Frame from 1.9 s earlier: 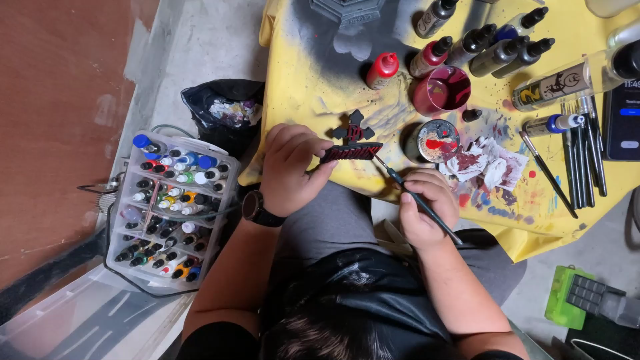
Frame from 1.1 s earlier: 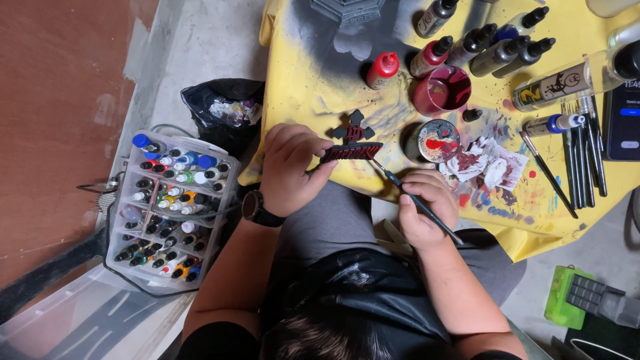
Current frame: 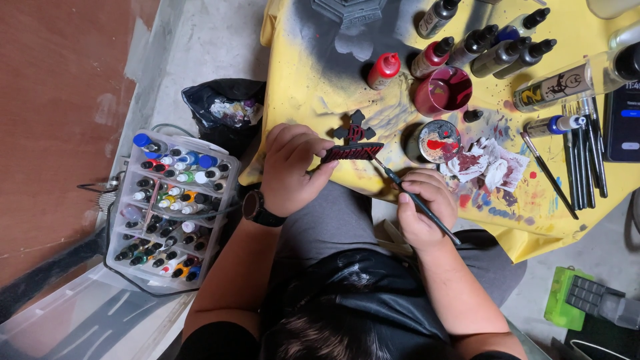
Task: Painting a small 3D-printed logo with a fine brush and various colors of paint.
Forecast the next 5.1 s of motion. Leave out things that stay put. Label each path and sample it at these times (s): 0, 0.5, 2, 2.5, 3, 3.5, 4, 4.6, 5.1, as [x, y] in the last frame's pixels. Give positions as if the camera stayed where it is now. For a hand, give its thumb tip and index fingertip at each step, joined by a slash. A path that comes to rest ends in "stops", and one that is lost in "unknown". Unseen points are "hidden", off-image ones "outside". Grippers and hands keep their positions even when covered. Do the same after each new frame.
black cross logo with red lettering: [354, 143] [349, 138] [341, 128] stops
fine paintbrush with dark green handle: [414, 198] [489, 215] [393, 185] stops
right hand: [401, 189]/[404, 185] [477, 199]/[481, 197] [379, 174]/[381, 170] stops

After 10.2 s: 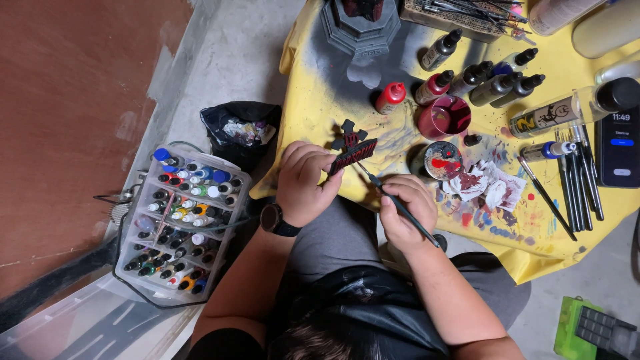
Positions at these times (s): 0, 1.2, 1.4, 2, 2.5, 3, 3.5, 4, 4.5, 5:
fine paintbrush with dark green handle: [397, 202] [500, 213] [500, 213] [401, 211] [395, 206] [391, 204] [392, 203] [393, 203] [398, 208] [403, 209]
right hand: [382, 193]/[383, 187] [482, 192]/[478, 193] [485, 192]/[480, 193] [386, 197]/[390, 198] [379, 192]/[385, 193] [373, 189]/[379, 188] [374, 188]/[380, 187] [374, 189]/[380, 187] [381, 192]/[384, 187] [385, 197]/[389, 189]

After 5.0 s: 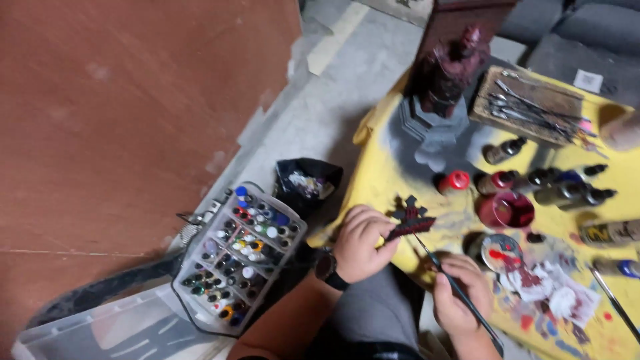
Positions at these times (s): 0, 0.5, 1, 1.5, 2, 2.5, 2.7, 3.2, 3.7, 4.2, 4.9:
right hand: [439, 273]/[444, 267] [438, 274]/[443, 268] [433, 269]/[437, 268] [432, 268]/[436, 266] [429, 264]/[433, 263] [430, 266]/[434, 265] [438, 267]/[441, 266] [429, 265]/[433, 263] [430, 267]/[433, 265] [442, 286]/[445, 282] [432, 268]/[435, 267]

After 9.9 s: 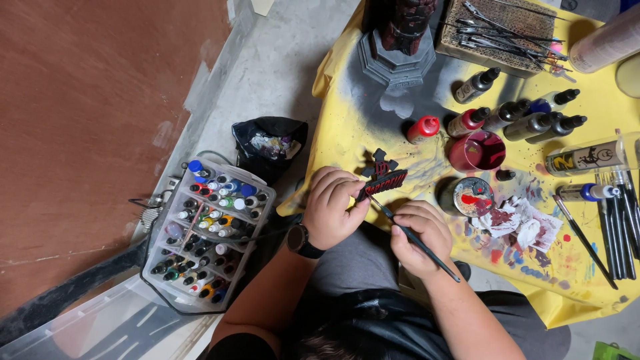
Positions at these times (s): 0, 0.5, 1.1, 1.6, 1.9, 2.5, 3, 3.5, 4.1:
black cross logo with red lettering: [382, 176] [382, 176] [382, 176] [381, 176] [381, 176] [380, 175] [353, 159] [344, 133] [401, 81]
fine paintbrush with dark green handle: [412, 236] [415, 237] [415, 238] [416, 238] [431, 243] [441, 246] [445, 247] [442, 247] [437, 248]
left hand: [368, 192]/[363, 181] [368, 192]/[363, 181] [366, 192]/[363, 182] [366, 192]/[363, 181] [368, 192]/[363, 182] [371, 190]/[365, 179] [345, 177]/[336, 172] [335, 152]/[324, 143] [380, 101]/[374, 85]
right hand: [393, 224]/[395, 219] [396, 222]/[396, 219] [395, 223]/[395, 220] [395, 224]/[397, 220] [416, 232]/[415, 228] [425, 233]/[424, 231] [428, 231]/[426, 229] [426, 231]/[426, 231] [422, 235]/[421, 234]

